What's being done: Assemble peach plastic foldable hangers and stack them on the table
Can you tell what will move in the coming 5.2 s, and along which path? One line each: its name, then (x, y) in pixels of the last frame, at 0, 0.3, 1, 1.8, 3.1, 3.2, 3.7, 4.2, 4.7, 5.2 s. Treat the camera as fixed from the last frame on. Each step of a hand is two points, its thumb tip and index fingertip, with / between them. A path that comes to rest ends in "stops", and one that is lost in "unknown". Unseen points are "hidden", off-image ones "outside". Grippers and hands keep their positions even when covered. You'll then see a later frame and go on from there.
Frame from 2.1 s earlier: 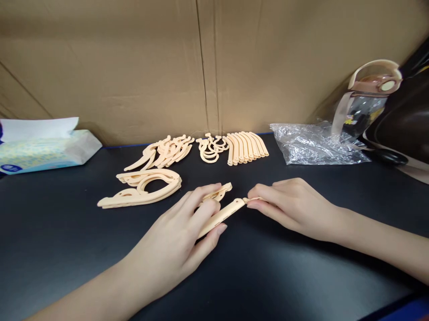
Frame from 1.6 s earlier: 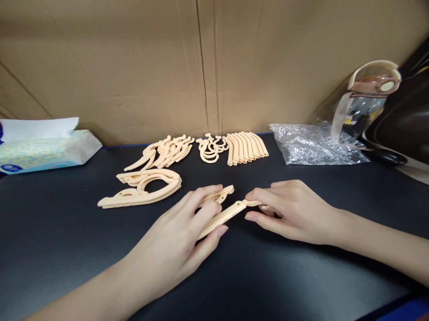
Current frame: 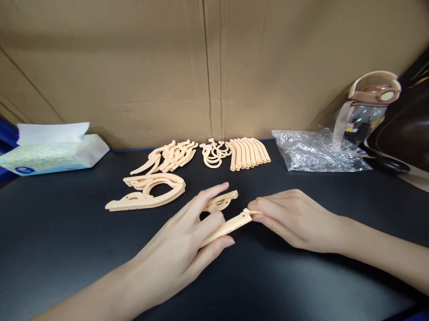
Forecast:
peach plastic foldable hanger: (218, 221) (218, 221) (217, 224) (217, 227) (221, 228) (221, 228) (222, 231) stops
peach hanger extension piece with clip: (259, 212) (259, 213) (259, 215) (261, 220) (260, 228) (260, 228) (258, 233) stops
left hand: (224, 235)/(223, 241) (226, 234)/(222, 242) (230, 237)/(226, 234) (231, 238)/(221, 241) (230, 238)/(240, 232) (230, 238)/(239, 233) (232, 243)/(235, 242) (232, 242)/(232, 247) (232, 242)/(231, 250) (232, 241)/(232, 251)
right hand: (254, 216)/(254, 221) (255, 217)/(253, 221) (249, 224)/(250, 225) (246, 231)/(267, 237) (253, 232)/(265, 234) (253, 233)/(265, 235) (252, 235)/(267, 232) (250, 238)/(267, 230) (248, 251)/(267, 232) (247, 248)/(267, 232)

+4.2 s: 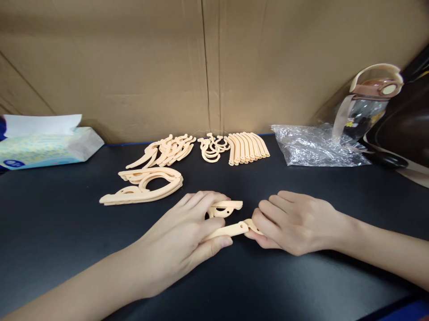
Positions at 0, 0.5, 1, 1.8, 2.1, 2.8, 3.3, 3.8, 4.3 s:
peach plastic foldable hanger: (219, 226) (219, 226) (218, 227) (219, 227) (214, 234) (218, 221) (216, 224) stops
peach hanger extension piece with clip: (255, 227) (255, 228) (255, 228) (255, 232) (264, 247) (245, 199) (245, 210) (242, 232) (241, 232)
left hand: (229, 234)/(229, 240) (229, 235)/(228, 243) (229, 234)/(228, 244) (227, 236)/(227, 245) (233, 257)/(216, 234) (218, 212)/(224, 203) (214, 207)/(225, 194) (204, 202)/(222, 192) (201, 208)/(223, 192)
right hand: (248, 231)/(264, 223) (245, 243)/(265, 225) (244, 241)/(264, 225) (243, 241)/(264, 228) (252, 259)/(270, 239) (263, 214)/(257, 222) (254, 258)/(258, 236) (265, 249)/(266, 248) (264, 244)/(270, 251)

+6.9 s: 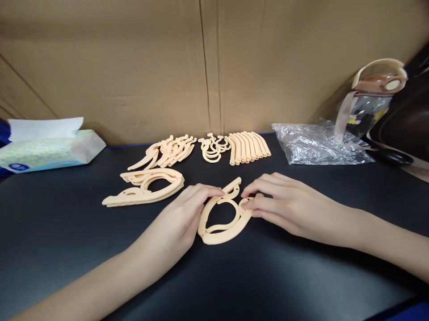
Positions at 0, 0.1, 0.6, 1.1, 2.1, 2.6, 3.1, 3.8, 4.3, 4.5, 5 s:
peach plastic foldable hanger: (223, 215) (227, 212) (245, 223) (235, 229) (228, 209) (228, 209) (228, 211) (228, 212) (227, 218) stops
left hand: (202, 203)/(224, 197) (205, 203)/(224, 195) (217, 220)/(226, 194) (231, 252)/(233, 196) (228, 232)/(225, 188) (231, 235)/(224, 186) (230, 232)/(227, 186) (229, 234)/(232, 188) (227, 239)/(235, 193) (221, 235)/(236, 194) (226, 238)/(236, 193)
right hand: (253, 210)/(244, 211) (255, 204)/(242, 208) (253, 197)/(248, 199) (251, 217)/(243, 220) (249, 208)/(263, 215) (248, 211)/(261, 216) (250, 214)/(260, 218) (249, 216)/(259, 220) (252, 230)/(254, 229) (251, 235)/(254, 230) (250, 228)/(253, 226)

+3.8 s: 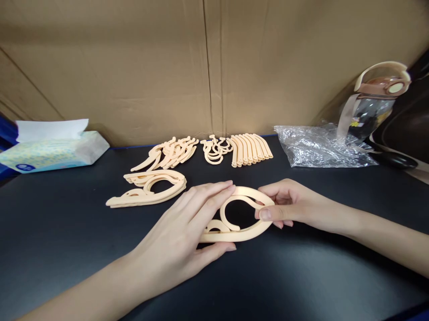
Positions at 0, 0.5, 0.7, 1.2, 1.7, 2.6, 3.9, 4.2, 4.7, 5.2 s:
peach plastic foldable hanger: (231, 215) (230, 222) (230, 223) (229, 221) (229, 223) (229, 224) (228, 222) (228, 223) (224, 221) (168, 179)
left hand: (232, 238)/(236, 191) (230, 242)/(239, 196) (225, 238)/(239, 198) (229, 241)/(239, 197) (243, 267)/(239, 193) (236, 246)/(237, 196) (235, 243)/(231, 192) (237, 241)/(233, 192) (231, 237)/(234, 194) (178, 191)/(185, 154)
right hand: (252, 219)/(262, 223) (256, 234)/(257, 232) (254, 239)/(258, 234) (254, 232)/(256, 230) (255, 234)/(257, 233) (256, 238)/(257, 237) (252, 232)/(260, 234) (253, 232)/(255, 233) (253, 208)/(252, 227) (257, 182)/(251, 204)

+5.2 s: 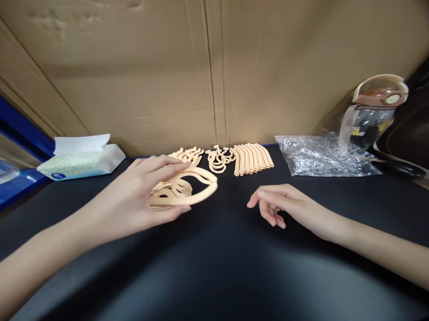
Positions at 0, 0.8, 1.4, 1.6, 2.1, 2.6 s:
peach plastic foldable hanger: (178, 187) (161, 191) (163, 191) (163, 192) (160, 193) (160, 193)
left hand: (187, 198)/(193, 166) (166, 195)/(168, 172) (168, 196)/(171, 173) (167, 199)/(171, 174) (139, 207)/(148, 168) (138, 205)/(145, 171)
right hand: (253, 191)/(250, 211) (248, 204)/(247, 217) stops

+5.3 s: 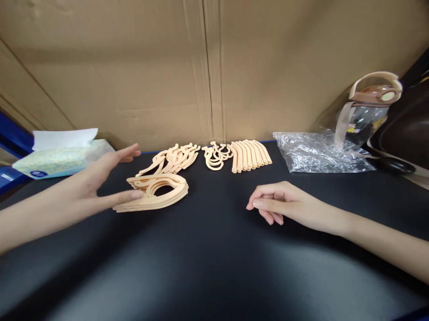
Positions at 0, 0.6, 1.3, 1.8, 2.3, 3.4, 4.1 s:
pair of curved peach hanger arms: (263, 151) (263, 151) (261, 150) (267, 148) (265, 136) (215, 225) (217, 229)
left hand: (142, 189)/(139, 150) (200, 256)/(220, 215) (189, 232)/(216, 210) (195, 234)/(215, 218) (193, 235)/(214, 223) (190, 241)/(209, 232) (187, 250)/(205, 245)
right hand: (250, 203)/(250, 215) (264, 155)/(265, 160) (258, 144)/(258, 144) (259, 143)/(265, 141) (261, 135)/(264, 127) (221, 226)/(225, 231) (223, 155)/(224, 155)

